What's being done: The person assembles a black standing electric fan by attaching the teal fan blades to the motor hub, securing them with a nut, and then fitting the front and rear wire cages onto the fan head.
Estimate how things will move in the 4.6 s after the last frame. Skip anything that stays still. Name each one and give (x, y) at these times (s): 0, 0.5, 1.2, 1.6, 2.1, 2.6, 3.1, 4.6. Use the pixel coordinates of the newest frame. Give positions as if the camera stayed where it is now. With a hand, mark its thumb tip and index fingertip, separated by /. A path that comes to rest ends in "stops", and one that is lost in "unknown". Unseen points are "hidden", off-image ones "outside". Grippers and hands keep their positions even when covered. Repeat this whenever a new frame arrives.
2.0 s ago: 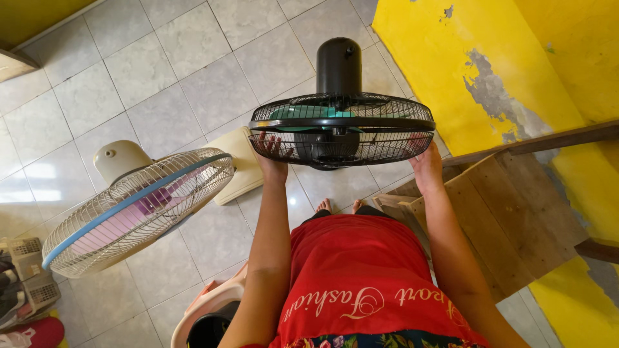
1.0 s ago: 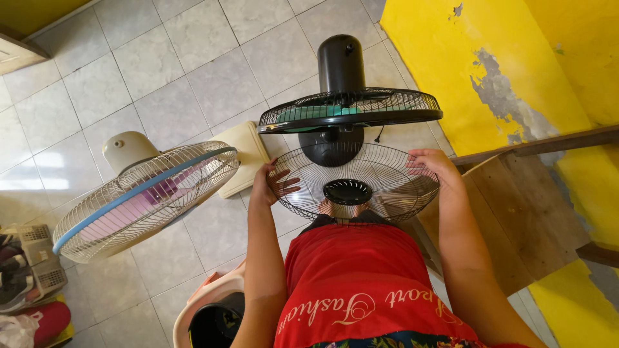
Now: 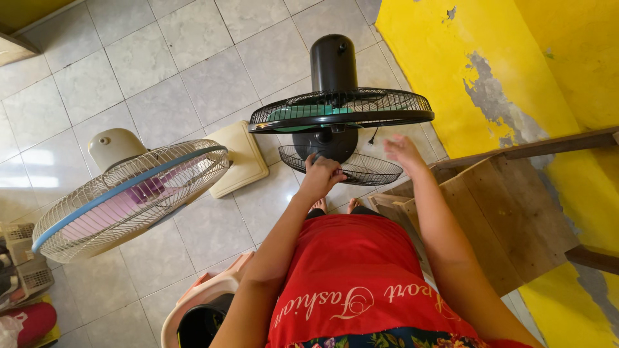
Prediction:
black front wire fan cage: (340, 167) (338, 175) (336, 167) (334, 174) (340, 161) (332, 141) (329, 141) (342, 136)
left hand: (346, 177)/(339, 174) (343, 181)/(335, 178) (343, 174)/(334, 172) (334, 173)/(326, 168) (249, 159)/(260, 155) (255, 133)/(272, 125) (255, 134)/(274, 132) (241, 135)/(262, 120)
right hand: (383, 141)/(386, 135) (387, 126)/(389, 121) (383, 130)/(384, 127) (367, 178)/(369, 168) (398, 162)/(403, 148) (390, 165)/(404, 135) (380, 159)/(396, 134) (410, 138)/(443, 109)

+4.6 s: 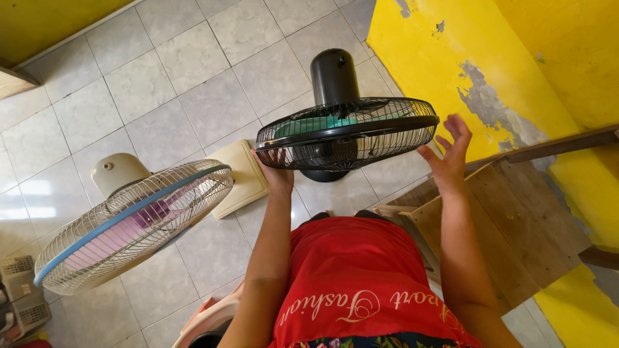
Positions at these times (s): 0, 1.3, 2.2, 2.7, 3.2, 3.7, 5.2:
black front wire fan cage: (348, 148) (351, 151) (351, 157) (349, 158) (349, 156) (349, 152) (347, 161)
left hand: (250, 150)/(270, 135) (254, 153)/(275, 138) (247, 146)/(284, 137) (272, 149)/(291, 141) (270, 148)/(288, 143) (269, 143)/(291, 137) (264, 148)/(283, 141)
right hand: (418, 147)/(449, 118) (416, 156)/(442, 118) (359, 160)/(373, 130) (363, 149)/(370, 133) (362, 151)/(365, 144) (361, 145)/(372, 122) (406, 166)/(434, 111)

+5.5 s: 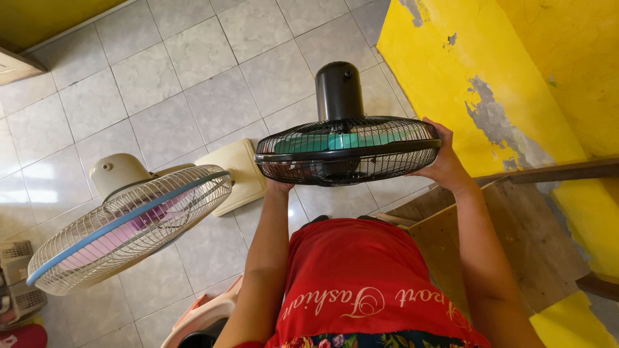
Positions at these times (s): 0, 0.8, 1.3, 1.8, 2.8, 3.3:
black front wire fan cage: (348, 167) (350, 166) (347, 172) (347, 180) (395, 190) (393, 193)
black plastic fan rim ring: (348, 152) (348, 152) (348, 152) (348, 152) (339, 161) (342, 160)
left hand: (265, 147)/(287, 141) (250, 156)/(269, 150) (249, 167)/(268, 159) (258, 171)/(269, 160) (263, 148)/(256, 136) (261, 151)/(257, 140)
right hand: (405, 174)/(431, 119) (404, 171)/(444, 116) (411, 177)/(451, 133) (411, 184)/(429, 147) (432, 155)/(439, 147) (431, 147)/(439, 137)

